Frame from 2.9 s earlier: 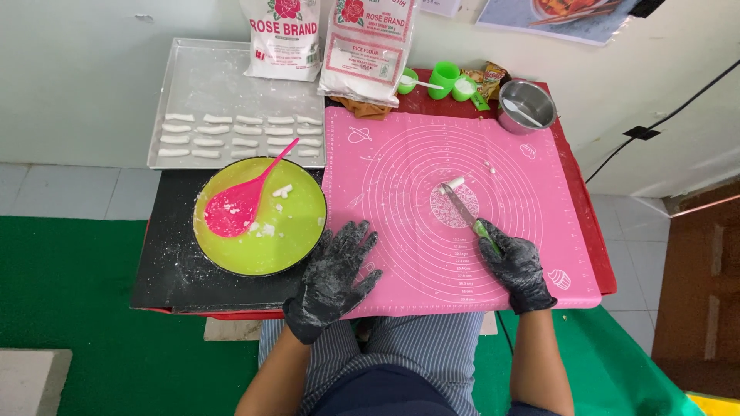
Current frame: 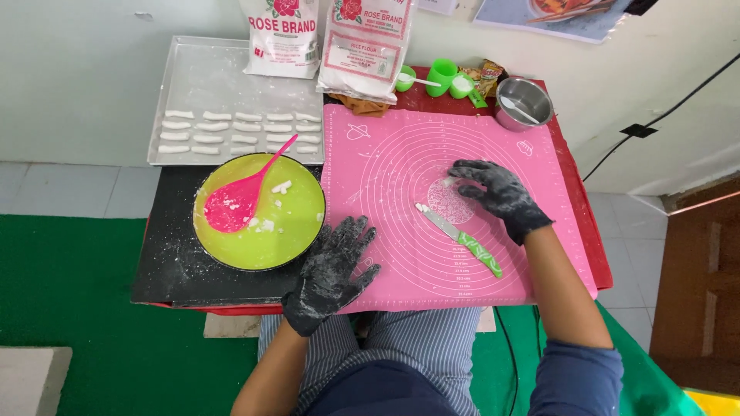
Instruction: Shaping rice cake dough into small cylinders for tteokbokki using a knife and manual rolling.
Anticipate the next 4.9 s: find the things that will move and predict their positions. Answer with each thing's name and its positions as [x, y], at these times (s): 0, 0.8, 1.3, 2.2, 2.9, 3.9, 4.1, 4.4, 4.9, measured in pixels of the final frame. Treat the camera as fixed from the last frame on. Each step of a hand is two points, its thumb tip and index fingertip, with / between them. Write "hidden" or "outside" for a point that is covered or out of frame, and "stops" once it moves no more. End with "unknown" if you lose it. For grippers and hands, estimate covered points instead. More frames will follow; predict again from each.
white dough cylinder: [449, 181] [447, 182] [451, 178] [452, 184] [448, 181] [314, 101] [304, 96] [298, 106] [307, 110]
left hand: [370, 270]/[374, 233] [374, 271]/[373, 232] [366, 269]/[374, 234] [372, 273]/[373, 233] [375, 273]/[372, 233] [371, 270]/[363, 232] stops
right hand: [456, 189]/[451, 172] [448, 185]/[443, 174] [456, 178]/[453, 168] [454, 192]/[448, 179] [451, 186]/[448, 176] [314, 99]/[313, 94] [307, 101]/[304, 94] [300, 110]/[312, 109] [319, 107]/[320, 113]

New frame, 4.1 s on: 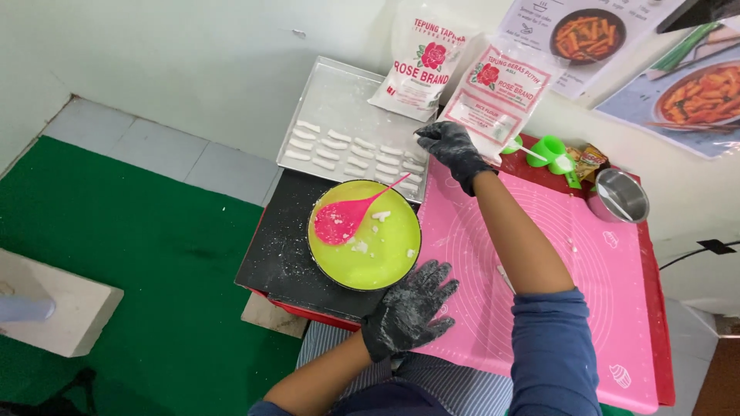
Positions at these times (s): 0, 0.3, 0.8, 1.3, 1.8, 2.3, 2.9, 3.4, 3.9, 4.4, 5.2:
small lump of white dough scraps: [502, 269] [502, 269] [502, 269] [502, 269] [502, 269] [502, 269] [502, 269] [498, 268] [497, 257] [427, 225] [409, 226]
left hand: [454, 317]/[456, 283] [453, 317]/[455, 282] [453, 317]/[455, 282] [452, 317]/[455, 282] [454, 317]/[457, 283] [450, 318]/[458, 283] [449, 319]/[459, 284] [448, 319]/[457, 283] [448, 317]/[458, 284] [448, 311]/[456, 284] [317, 231]/[284, 204]
right hand: [420, 141]/[418, 134] [410, 147]/[422, 149] [425, 148]/[425, 153] [431, 139]/[420, 142] [536, 160]/[532, 150] [579, 249]/[561, 231] [522, 264]/[519, 253] [496, 273]/[494, 259] [494, 265]/[495, 254] [428, 227]/[425, 221] [362, 209]/[366, 197]

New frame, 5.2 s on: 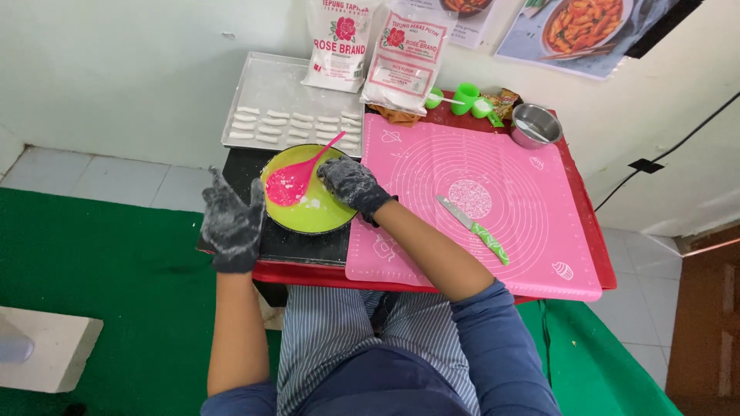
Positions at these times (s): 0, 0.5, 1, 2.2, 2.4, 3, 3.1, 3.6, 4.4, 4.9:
lime green plate: [309, 190] [345, 200] [338, 191] [389, 221] stops
pink plastic spoon: [297, 176] [332, 184] [320, 176] [375, 200] stops
small lump of white dough scraps: [359, 179] [354, 185] hidden hidden hidden hidden hidden [390, 213] [391, 216] [397, 214]
left hand: [268, 184]/[236, 170] [292, 187]/[282, 168] [290, 191]/[284, 158] [355, 212]/[348, 196] [357, 212]/[349, 194] stops
right hand: [319, 180]/[321, 170] [351, 193]/[349, 180] [343, 185]/[338, 174] [376, 234]/[385, 205] [365, 245]/[381, 204] [382, 222]/[384, 201] [388, 219]/[387, 202] [378, 243]/[384, 206] [391, 217]/[389, 207] [389, 232]/[389, 204]

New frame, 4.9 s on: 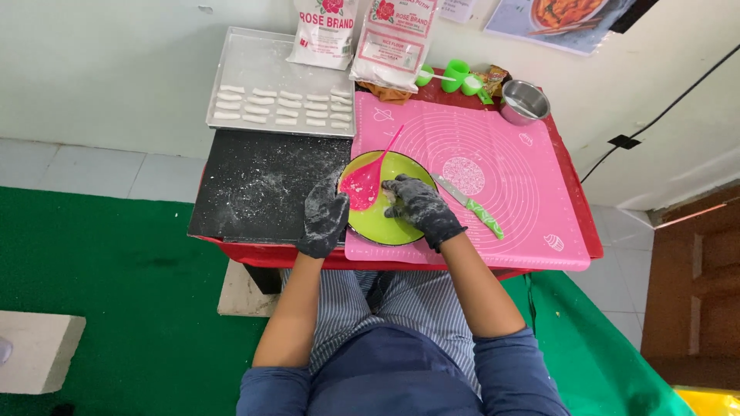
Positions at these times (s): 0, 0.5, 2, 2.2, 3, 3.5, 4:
left hand: [354, 193]/[342, 177] [352, 195]/[341, 178] [356, 179]/[349, 172] [368, 195]/[357, 182] [365, 190]/[355, 179] [367, 188]/[356, 176] [353, 182]/[352, 168]
right hand: [382, 213]/[381, 185] [381, 197]/[381, 191] [374, 216]/[383, 193] [371, 218]/[379, 196] [394, 221]/[387, 191] [393, 212]/[389, 194] [385, 204]/[385, 194]

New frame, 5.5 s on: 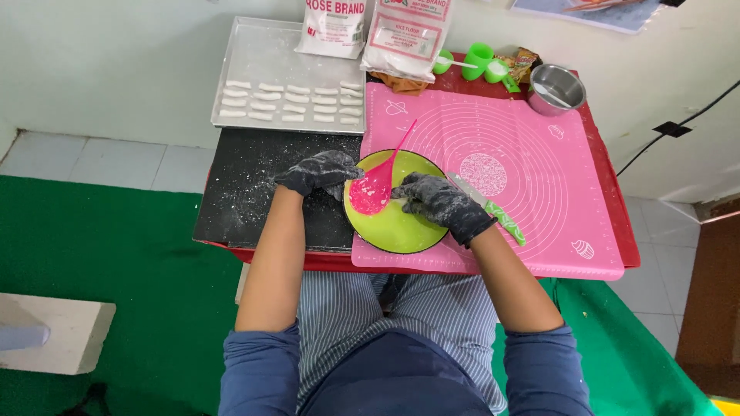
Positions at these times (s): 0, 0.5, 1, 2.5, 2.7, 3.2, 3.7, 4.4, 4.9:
lime green plate: [397, 201] [395, 201] [395, 202] [397, 201] [399, 200] [405, 195] [392, 190] [309, 183] [289, 176]
pink plastic spoon: [378, 180] [378, 180] [378, 180] [378, 180] [378, 180] [385, 177] [375, 174] [296, 167] [276, 161]
small lump of white dough scraps: [404, 199] hidden hidden hidden hidden hidden [441, 169] [503, 143] [494, 152]
left hand: [367, 188]/[361, 173] [370, 178]/[363, 164] [375, 180]/[374, 166] [376, 179]/[373, 166] [377, 180]/[374, 166] [377, 181]/[374, 164] [366, 170]/[364, 154] [284, 160]/[284, 147] [230, 129]/[224, 107]
right hand: [399, 211]/[395, 194] [396, 206]/[395, 200] [397, 208]/[399, 204] [421, 194]/[414, 183] [424, 191]/[417, 177] [435, 189]/[423, 173] [448, 168]/[444, 154] [512, 139]/[506, 130] [494, 149]/[487, 142]

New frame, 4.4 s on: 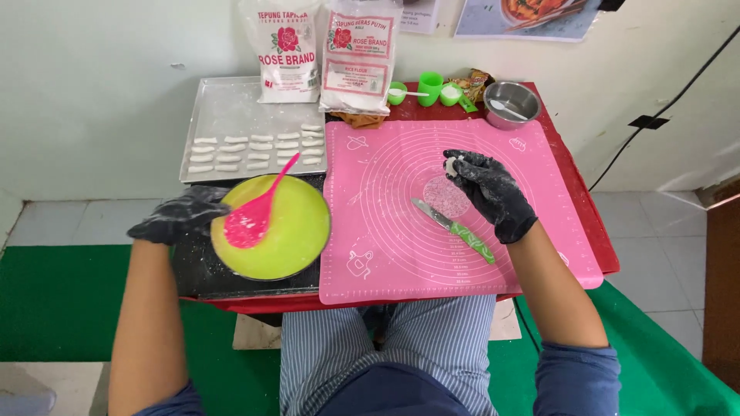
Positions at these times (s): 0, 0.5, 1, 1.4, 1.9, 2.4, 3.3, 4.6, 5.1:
green-handled knife: [453, 228] [453, 228] [453, 228] [453, 228] [414, 181] stops
lime green plate: [271, 226] [253, 221] stops
pink plastic spoon: [256, 213] [240, 208] stops
small lump of white dough scraps: [452, 166] [444, 176] [439, 201] [431, 199] [434, 182] [437, 164] hidden hidden [433, 170]
left hand: [240, 209]/[244, 195] [190, 185]/[185, 164] [375, 195]/[378, 171] [408, 176]/[404, 155] [414, 197]/[416, 189] [417, 196]/[415, 191] [408, 189]/[410, 185] [410, 195]/[414, 190] [407, 181]/[414, 185]
right hand: [459, 162]/[453, 154] [443, 174]/[437, 167] [424, 204]/[427, 200] [421, 210]/[425, 206] [420, 155]/[421, 153] [440, 150]/[437, 148] [416, 163]/[416, 158] [426, 150]/[423, 160] [432, 149]/[426, 158]

